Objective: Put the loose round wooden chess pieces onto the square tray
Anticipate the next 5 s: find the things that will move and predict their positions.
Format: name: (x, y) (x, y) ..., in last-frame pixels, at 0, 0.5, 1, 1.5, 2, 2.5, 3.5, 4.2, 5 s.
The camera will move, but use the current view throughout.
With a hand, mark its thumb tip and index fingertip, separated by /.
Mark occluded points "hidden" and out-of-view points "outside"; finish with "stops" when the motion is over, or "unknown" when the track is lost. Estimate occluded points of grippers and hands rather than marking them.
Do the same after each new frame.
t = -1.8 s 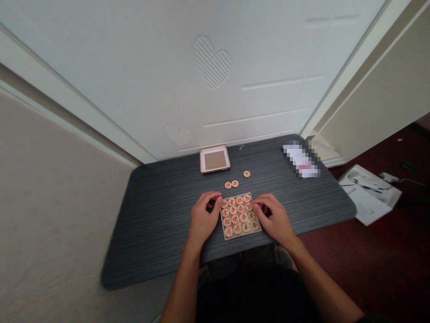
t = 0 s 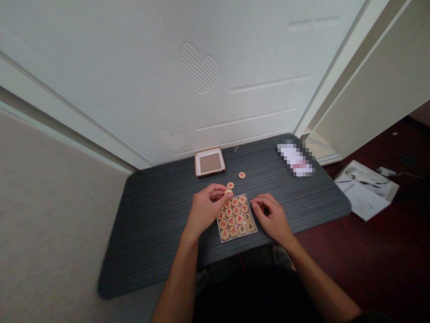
round wooden chess piece: (228, 192) (230, 191) (234, 201) (243, 206) (248, 210) (251, 206) (247, 216) stops
left hand: (232, 195)/(228, 192) (230, 193)/(231, 188) (238, 204)/(235, 200) (242, 206)/(246, 202) (247, 213)/(252, 207) (228, 206)/(228, 205) (210, 206)/(214, 204) (211, 205)/(214, 204) (234, 187)/(232, 183)
right hand: (255, 205)/(251, 205) (255, 205)/(251, 205) (255, 205)/(250, 205) (250, 215)/(247, 205) (252, 213)/(249, 207) (254, 210)/(249, 204) (247, 216)/(248, 217) (248, 214)/(248, 216) (256, 206)/(251, 205)

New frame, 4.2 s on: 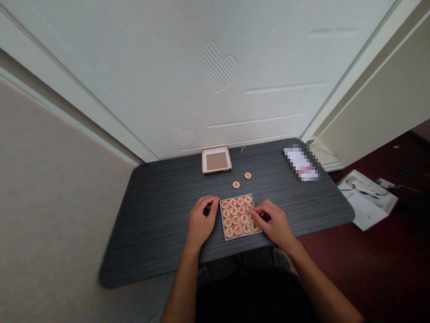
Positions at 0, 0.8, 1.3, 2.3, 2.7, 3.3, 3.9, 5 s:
round wooden chess piece: (236, 184) (236, 183) (235, 182) (247, 199) (256, 208) (254, 213) (250, 226) (246, 230)
left hand: (217, 202)/(220, 202) (240, 186)/(238, 182) (238, 184)/(237, 181) (247, 204)/(249, 198) (258, 211)/(260, 206) (221, 207)/(224, 208) (221, 214)/(224, 209) (221, 214)/(224, 211)
right hand: (253, 214)/(253, 216) (262, 206)/(257, 205) (262, 207)/(257, 205) (260, 210)/(256, 205) (259, 211)/(257, 206) (258, 213)/(257, 211) (252, 227)/(253, 230) (249, 230)/(249, 232)

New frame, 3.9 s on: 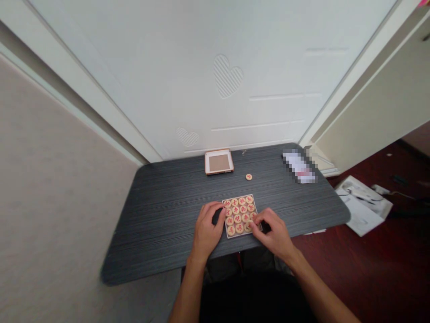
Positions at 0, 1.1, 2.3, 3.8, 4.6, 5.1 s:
round wooden chess piece: (249, 177) (249, 177) (249, 177) (246, 175) (257, 205) (263, 210)
left hand: (223, 212)/(226, 207) (224, 212)/(226, 209) (243, 224)/(243, 208) (247, 179)/(252, 175) (259, 208)/(264, 206) (263, 214)/(265, 213)
right hand: (253, 224)/(255, 227) (250, 228)/(250, 229) (256, 218)/(253, 209) (275, 204)/(272, 202) (267, 211)/(267, 208) (264, 214)/(264, 209)

